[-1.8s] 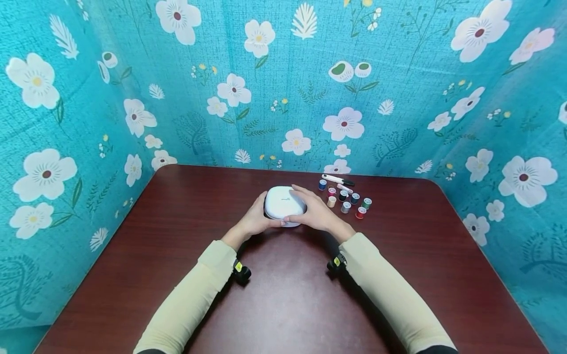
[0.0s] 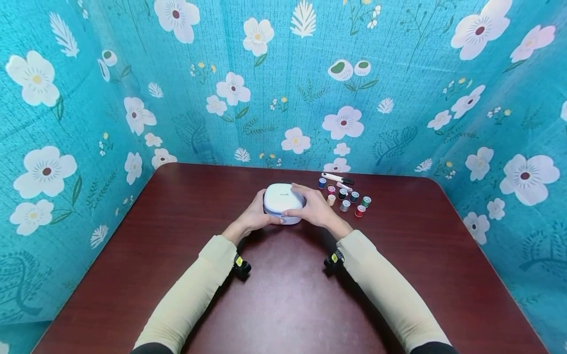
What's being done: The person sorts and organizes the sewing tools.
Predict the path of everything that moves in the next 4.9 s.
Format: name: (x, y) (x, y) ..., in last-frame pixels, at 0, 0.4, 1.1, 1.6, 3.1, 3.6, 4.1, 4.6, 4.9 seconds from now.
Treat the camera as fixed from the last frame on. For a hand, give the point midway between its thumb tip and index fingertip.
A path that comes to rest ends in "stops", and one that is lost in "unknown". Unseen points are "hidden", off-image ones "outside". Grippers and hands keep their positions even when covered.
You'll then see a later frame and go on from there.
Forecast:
right hand: (291, 200) (292, 198) (294, 188) (296, 183) (299, 169) (308, 164) (309, 167) (309, 170) (307, 175)

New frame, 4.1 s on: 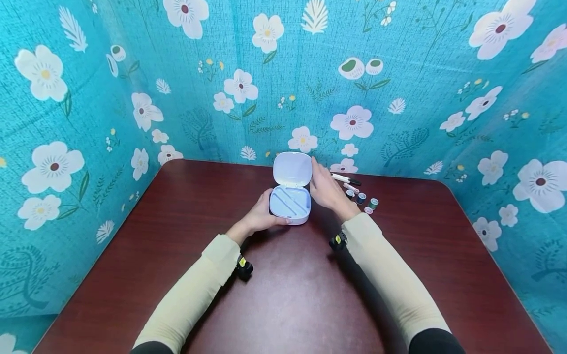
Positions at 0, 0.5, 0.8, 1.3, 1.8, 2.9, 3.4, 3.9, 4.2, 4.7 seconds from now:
right hand: (317, 167) (316, 170) (314, 175) (308, 186) (303, 194) (292, 202) stops

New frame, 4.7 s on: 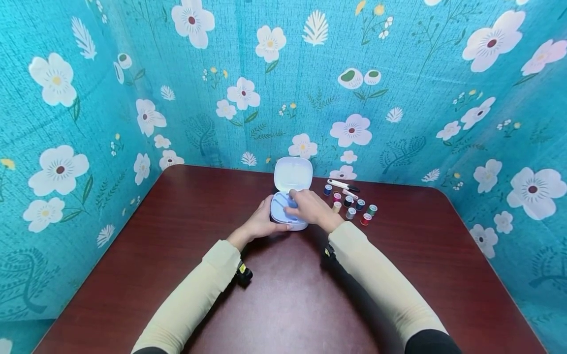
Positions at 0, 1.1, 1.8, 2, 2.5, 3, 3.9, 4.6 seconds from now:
light blue inner tray: (290, 207) (292, 205) (294, 204) (295, 206) (297, 209) (298, 214) (299, 224) (298, 235)
right hand: (292, 205) (296, 201) (299, 200) (301, 201) (302, 205) (302, 211) (303, 221) (301, 231)

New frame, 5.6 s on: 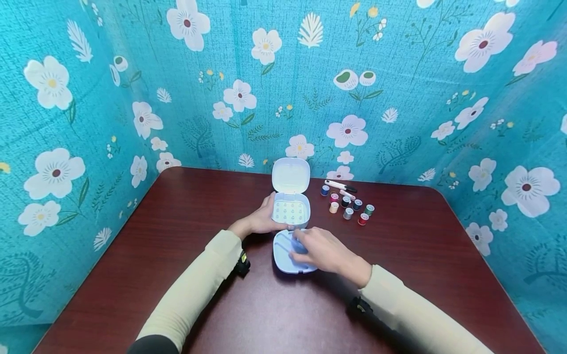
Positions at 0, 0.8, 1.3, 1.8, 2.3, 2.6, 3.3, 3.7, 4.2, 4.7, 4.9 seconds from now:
light blue inner tray: (295, 252) (297, 265) stops
right hand: (296, 249) (296, 262) (299, 258) (307, 239) (324, 221) (330, 219) (357, 218) (368, 217) (373, 216) (370, 217) (367, 218)

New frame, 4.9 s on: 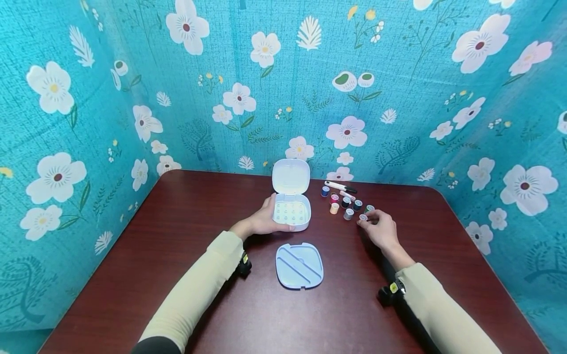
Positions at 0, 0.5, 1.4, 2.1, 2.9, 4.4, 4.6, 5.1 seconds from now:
red thread spool: (362, 220) (355, 222) (339, 217) (321, 213) (304, 204) (283, 198) (283, 199) (280, 201)
right hand: (367, 218) (361, 220) (344, 216) (326, 211) (308, 201) (287, 196) stops

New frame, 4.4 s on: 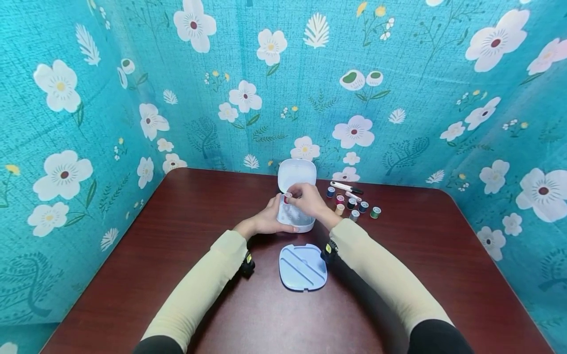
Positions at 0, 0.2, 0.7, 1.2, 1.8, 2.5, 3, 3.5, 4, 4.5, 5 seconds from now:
right hand: (292, 196) (291, 198) (290, 200) (289, 201) (289, 202) (299, 204) (303, 208) (310, 211) (318, 215) (329, 220) (343, 228)

